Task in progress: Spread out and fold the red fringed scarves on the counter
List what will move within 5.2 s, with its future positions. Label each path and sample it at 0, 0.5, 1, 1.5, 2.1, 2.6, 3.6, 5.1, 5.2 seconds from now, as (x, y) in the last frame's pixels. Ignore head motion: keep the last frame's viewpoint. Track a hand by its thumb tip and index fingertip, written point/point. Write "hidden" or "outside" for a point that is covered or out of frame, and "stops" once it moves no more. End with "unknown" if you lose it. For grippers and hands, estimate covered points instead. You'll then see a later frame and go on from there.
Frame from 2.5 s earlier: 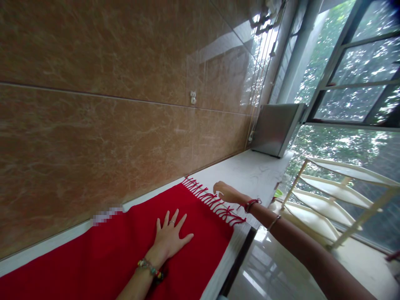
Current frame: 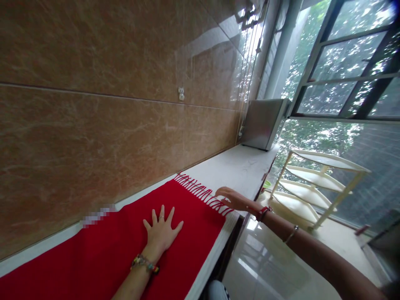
red fringed scarf: (119, 250) (119, 248) (118, 248) (118, 248) (117, 242) (112, 247) outside (101, 289) (109, 285)
right hand: (222, 199)/(214, 197) (228, 199)/(221, 201) (213, 193)/(205, 193) (198, 186)/(196, 180) (179, 182)/(177, 179) unknown

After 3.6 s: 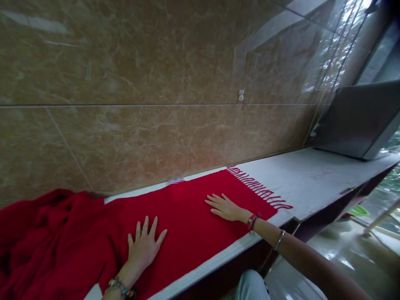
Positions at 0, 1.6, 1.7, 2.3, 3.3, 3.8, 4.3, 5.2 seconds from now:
red fringed scarf: (181, 223) (179, 218) (180, 221) (182, 232) (187, 236) (185, 228) (182, 205) (178, 201)
left hand: (163, 232)/(155, 218) (120, 203)/(118, 198) unknown
right hand: (212, 210)/(206, 200) (215, 176)/(212, 175) (217, 175)/(214, 175) (254, 182)/(252, 185) (230, 194)/(226, 192) (238, 187)/(236, 187) (231, 174)/(227, 172) (235, 182)/(229, 182)

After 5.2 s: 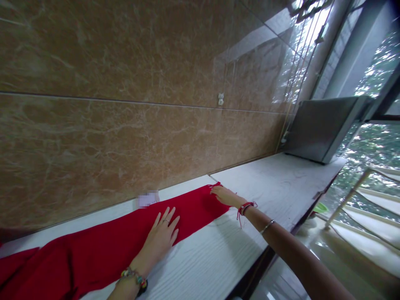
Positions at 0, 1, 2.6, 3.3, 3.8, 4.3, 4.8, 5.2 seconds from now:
red fringed scarf: (145, 229) (155, 226) (156, 225) (154, 226) stops
left hand: (178, 230)/(181, 218) (200, 201)/(195, 194) stops
right hand: (217, 196)/(210, 196) (214, 189)/(209, 189) (223, 196)/(217, 197) (240, 199)/(237, 202) (243, 198)/(240, 201) (238, 198)/(235, 200) (223, 192)/(216, 191) (220, 193)/(214, 195)

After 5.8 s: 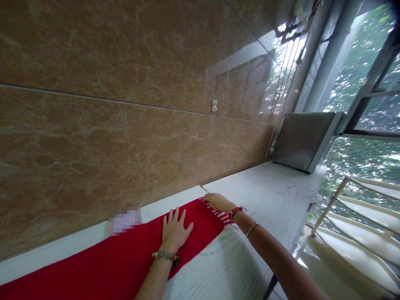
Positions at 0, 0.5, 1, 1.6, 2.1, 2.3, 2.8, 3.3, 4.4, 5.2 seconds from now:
red fringed scarf: (131, 258) (131, 259) (129, 261) (114, 269) (113, 278) (112, 281) (112, 283) (110, 286) (110, 289) (104, 297)
right hand: (211, 202)/(205, 202) (209, 198)/(204, 199) (209, 207)/(203, 201) (203, 230)/(196, 220) (167, 285)/(160, 271) (172, 274)/(164, 267) (175, 267)/(172, 268) (177, 261)/(173, 262) (190, 254)/(181, 249) (204, 242)/(198, 242)

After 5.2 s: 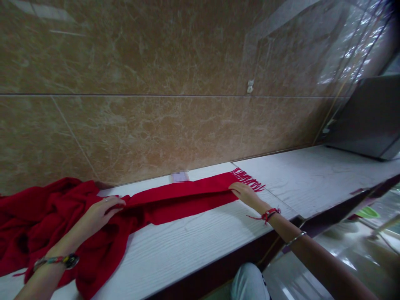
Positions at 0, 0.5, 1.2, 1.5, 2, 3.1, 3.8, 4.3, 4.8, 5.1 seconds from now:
left hand: (119, 209)/(125, 208) (112, 220)/(123, 216) (160, 219)/(170, 208) (196, 210)/(198, 201) (205, 208)/(207, 197) (215, 207)/(212, 194) (214, 207)/(204, 192) (214, 206)/(204, 192) (214, 206)/(204, 192) (209, 203)/(202, 190)
right hand: (232, 190)/(228, 191) (234, 197)/(229, 198) (234, 200)/(229, 200) (235, 199)/(228, 199) (235, 200)/(228, 199) (241, 197)/(239, 189) unknown

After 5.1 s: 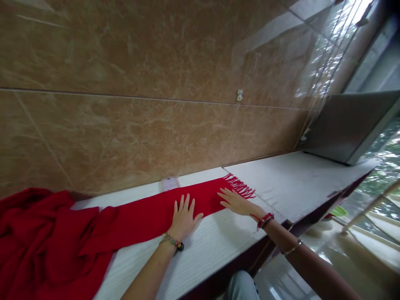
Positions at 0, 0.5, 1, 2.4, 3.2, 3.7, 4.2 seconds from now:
left hand: (202, 213)/(194, 199) (137, 244)/(154, 226) (136, 226)/(149, 216) (153, 228)/(161, 216) (153, 231)/(156, 229) (152, 231)/(152, 231) (161, 235)/(170, 231)
right hand: (219, 204)/(215, 196) (192, 224)/(186, 213) (192, 223)/(186, 214) (181, 219)/(179, 220) (177, 222)/(178, 223) (177, 223)/(178, 224) (178, 231)/(176, 231)

